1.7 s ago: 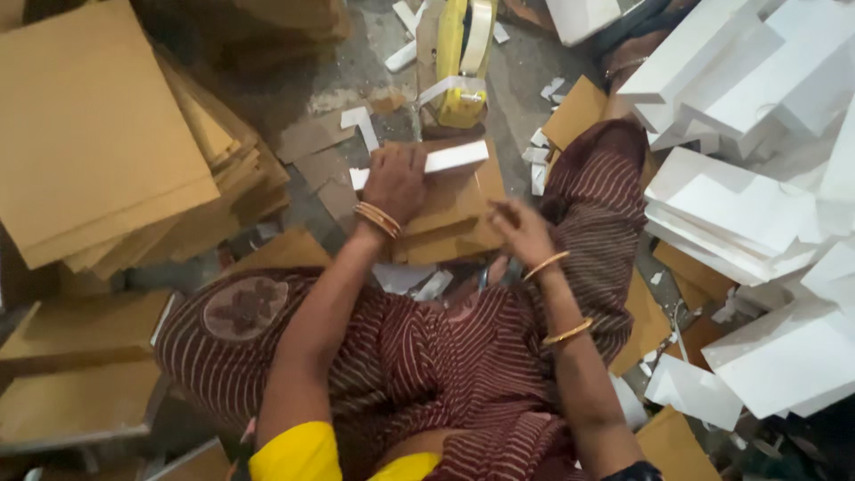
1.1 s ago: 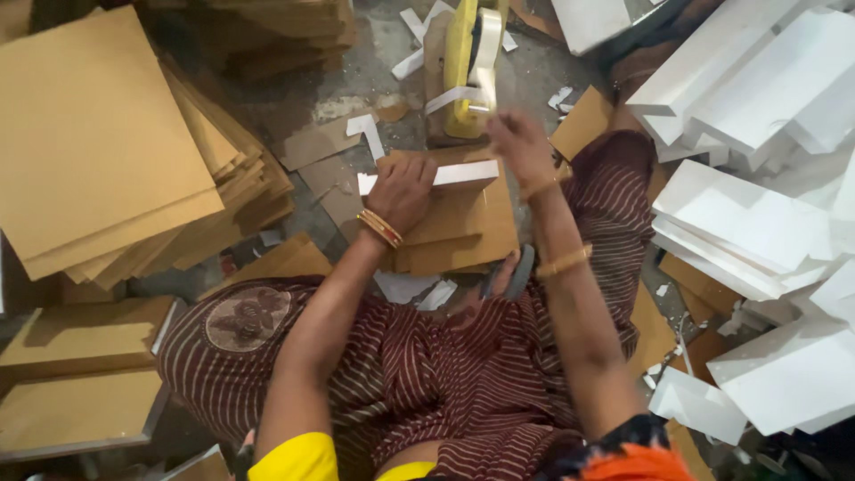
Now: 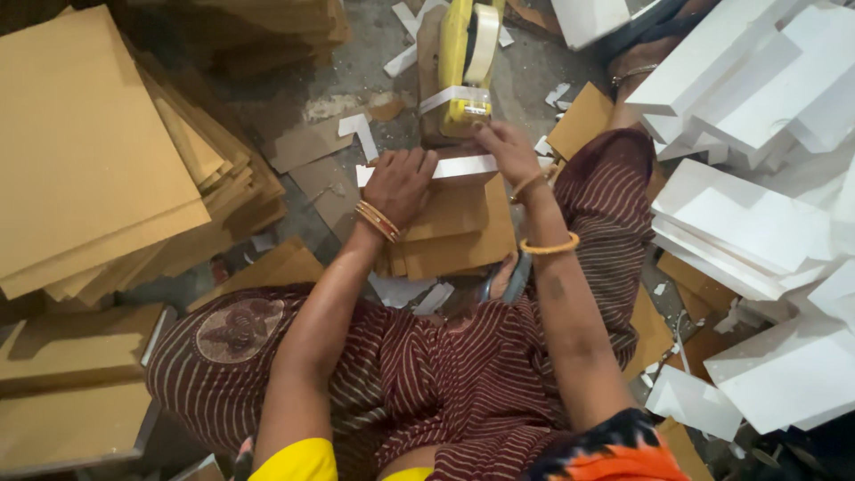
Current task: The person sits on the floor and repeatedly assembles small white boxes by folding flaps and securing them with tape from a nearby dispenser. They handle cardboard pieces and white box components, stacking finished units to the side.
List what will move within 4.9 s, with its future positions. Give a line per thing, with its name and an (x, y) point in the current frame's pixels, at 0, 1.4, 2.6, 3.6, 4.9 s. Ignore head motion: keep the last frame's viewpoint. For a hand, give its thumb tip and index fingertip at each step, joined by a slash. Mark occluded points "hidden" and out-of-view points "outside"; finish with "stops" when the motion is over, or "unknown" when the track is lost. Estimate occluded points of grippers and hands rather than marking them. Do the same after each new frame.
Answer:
white foam corner piece covered in brown cardboard: (433, 194) (467, 207) (490, 187) (486, 205) (500, 197)
left hand: (429, 186)/(430, 156) (417, 186)/(421, 158) (463, 172)/(446, 147) (433, 183)/(437, 168) (454, 193)/(414, 131)
right hand: (480, 131)/(471, 134) (509, 95)/(500, 89) (454, 193)/(452, 196) (471, 163)/(481, 157) (561, 209)/(558, 172)

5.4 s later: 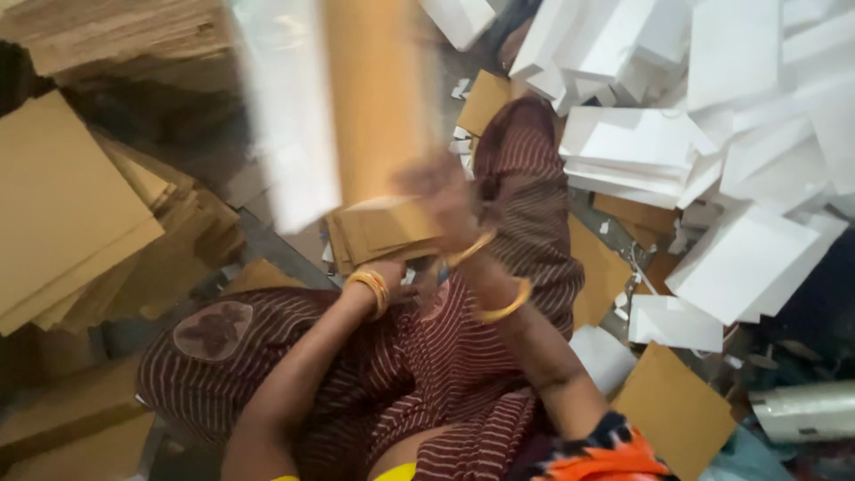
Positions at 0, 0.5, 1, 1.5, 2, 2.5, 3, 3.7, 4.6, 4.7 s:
white foam corner piece covered in brown cardboard: (341, 107) outside outside outside outside outside outside hidden hidden hidden
large creased brown cardboard sheet: hidden (384, 211) (384, 211) (384, 211) (384, 211) (384, 211) (384, 211) (384, 211) (408, 183) (407, 183)
left hand: (414, 291)/(399, 280) (110, 340)/(97, 337) (216, 424)/(221, 425) (328, 276)/(326, 273) (290, 271)/(286, 267) (127, 396)/(122, 394) (411, 307)/(399, 303) (402, 330)/(391, 314) (395, 252)/(380, 240) (393, 249)/(379, 234)
right hand: (408, 205)/(410, 184) (436, 252)/(434, 227) (440, 270)/(440, 251) (416, 294)/(410, 271) (440, 280)/(437, 259) (454, 231)/(460, 208) (464, 246)/(468, 228) (472, 257)/(485, 242) (602, 89)/(635, 61) (600, 114)/(652, 76)

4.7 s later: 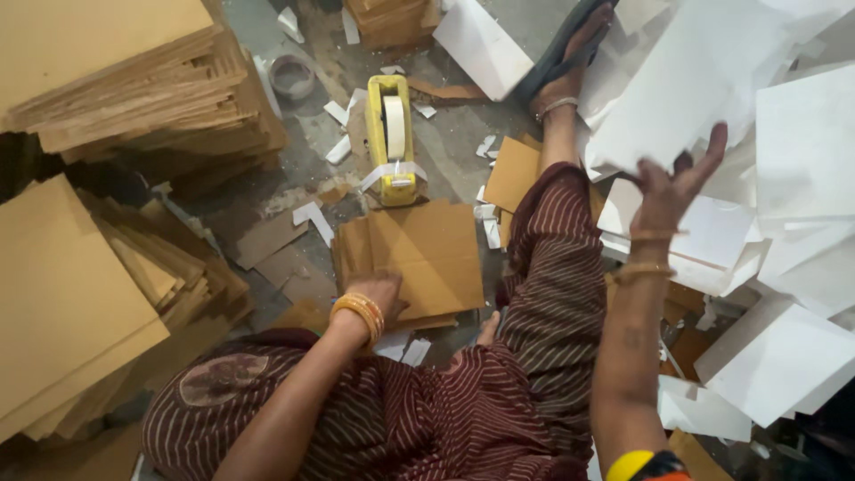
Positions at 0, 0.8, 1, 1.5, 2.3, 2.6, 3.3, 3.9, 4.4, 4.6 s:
white L-shaped foam piece: (664, 87) (379, 314) (381, 312) (403, 308) (405, 317) (378, 304) (364, 301) (436, 293) (472, 302) (472, 301)
large creased brown cardboard sheet: (425, 259) (402, 267) stops
left hand: (408, 302)/(393, 284) (365, 232)/(367, 213) (369, 229)/(365, 213) (376, 237)/(362, 210) (382, 255)/(383, 236) (395, 292)/(381, 256) (381, 263)/(381, 241) (398, 268)/(388, 245) stops
right hand: (643, 169)/(706, 130) (472, 318)/(444, 290) (472, 323)/(441, 288) (464, 327)/(439, 293) (468, 321)/(435, 292) (419, 303)/(413, 284) (419, 268)/(427, 211) (511, 270)/(515, 243) (608, 351)/(642, 322) (608, 351)/(634, 322)

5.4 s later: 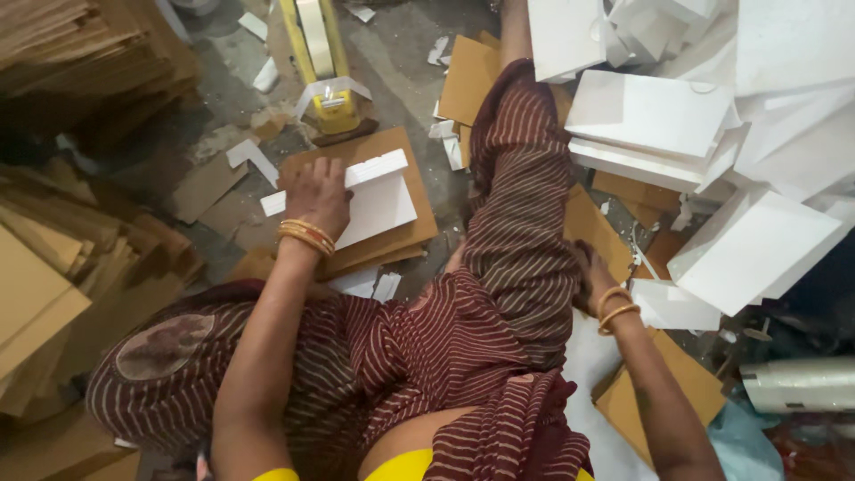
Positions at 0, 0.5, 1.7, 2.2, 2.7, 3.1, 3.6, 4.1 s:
small creased brown cardboard sheet: (594, 240) (592, 252) (539, 223) (567, 221) (522, 223) (386, 241) (348, 222) (356, 220)
right hand: (561, 288)/(563, 245) (603, 256)/(600, 228) (532, 274)/(528, 229) (584, 212)/(602, 176) (543, 217)/(548, 185) (415, 248)/(393, 233) (367, 202)/(348, 179) (391, 190)/(386, 158)

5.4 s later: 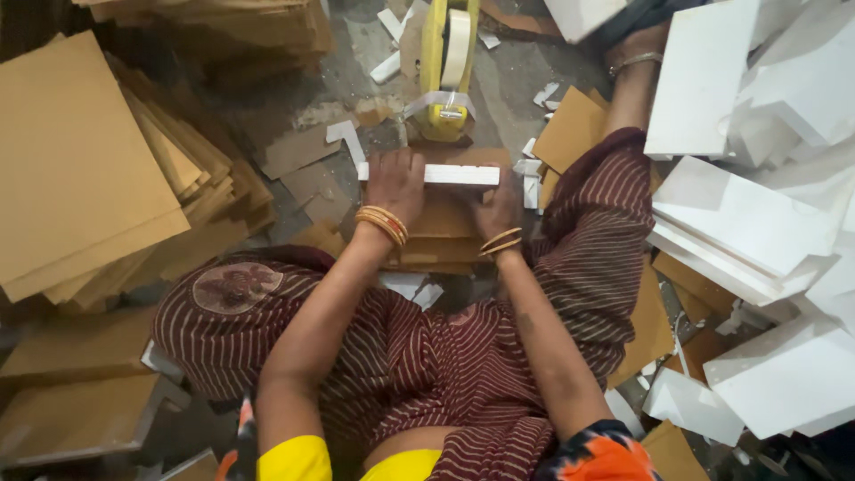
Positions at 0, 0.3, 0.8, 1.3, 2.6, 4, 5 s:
white L-shaped foam piece: (432, 174) (431, 172) (419, 167) (421, 167) (423, 164) (461, 178) (498, 168)
small creased brown cardboard sheet: (434, 211) (435, 207) (427, 201) (427, 203) (428, 202) (451, 215) (488, 206)
large creased brown cardboard sheet: (436, 184) (440, 188) (420, 165) (421, 162) (425, 160) (462, 170) hidden
left hand: (415, 174)/(416, 165) (414, 171)/(416, 161) (400, 167)/(408, 149) (405, 173)/(409, 152) (402, 169)/(409, 148) (389, 177)/(398, 154) (443, 187)/(442, 161)
right hand: (464, 189)/(486, 169) (509, 192)/(519, 165) (493, 181)/(486, 174) (460, 90)/(455, 95) (465, 131)/(455, 128) (471, 93)/(466, 96) (458, 198)/(469, 194)

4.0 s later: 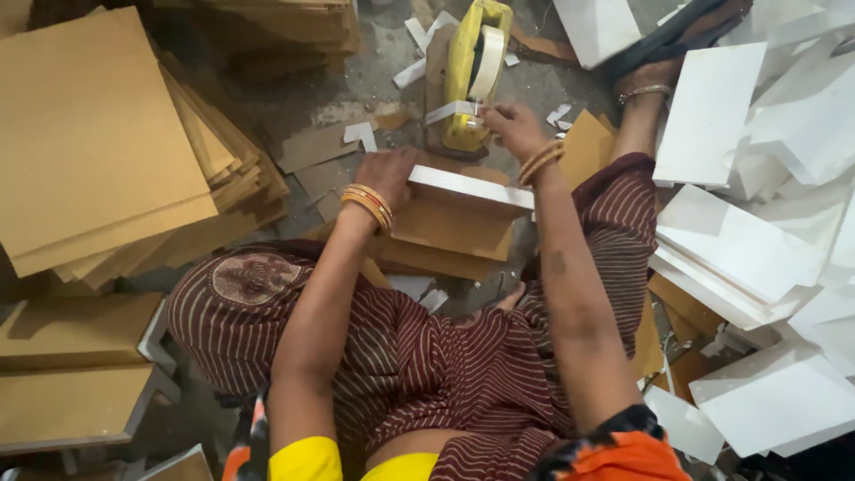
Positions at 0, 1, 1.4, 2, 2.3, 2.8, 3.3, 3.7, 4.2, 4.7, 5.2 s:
white L-shaped foam piece: (470, 188) (505, 183) (507, 182) (494, 204) (498, 197) (536, 158) (438, 178) (436, 174) (440, 169) (438, 170) (444, 174)
small creased brown cardboard sheet: (457, 223) (492, 218) (491, 218) (481, 236) (487, 231) (551, 192) (442, 213) stops
large creased brown cardboard sheet: (468, 182) hidden hidden hidden hidden (523, 145) (437, 170) hidden hidden hidden (444, 164)
left hand: (401, 181)/(412, 160) (450, 196)/(452, 171) (446, 202)/(447, 169) (444, 197)/(445, 179) (444, 202)/(445, 180) (497, 204)/(483, 166) (432, 190)/(433, 170) (426, 182)/(431, 168) (434, 182)/(440, 159) (425, 176)/(436, 165) (428, 177)/(441, 163)
right hand: (487, 110)/(480, 112) (464, 208)/(474, 205) (475, 146)/(474, 151) (502, 202)/(497, 193) (504, 208)/(515, 190) (547, 223)/(556, 205) (517, 168)/(517, 169) (495, 120)/(489, 120) (485, 191)/(483, 189) (506, 158)/(503, 150) (486, 156)/(479, 158)

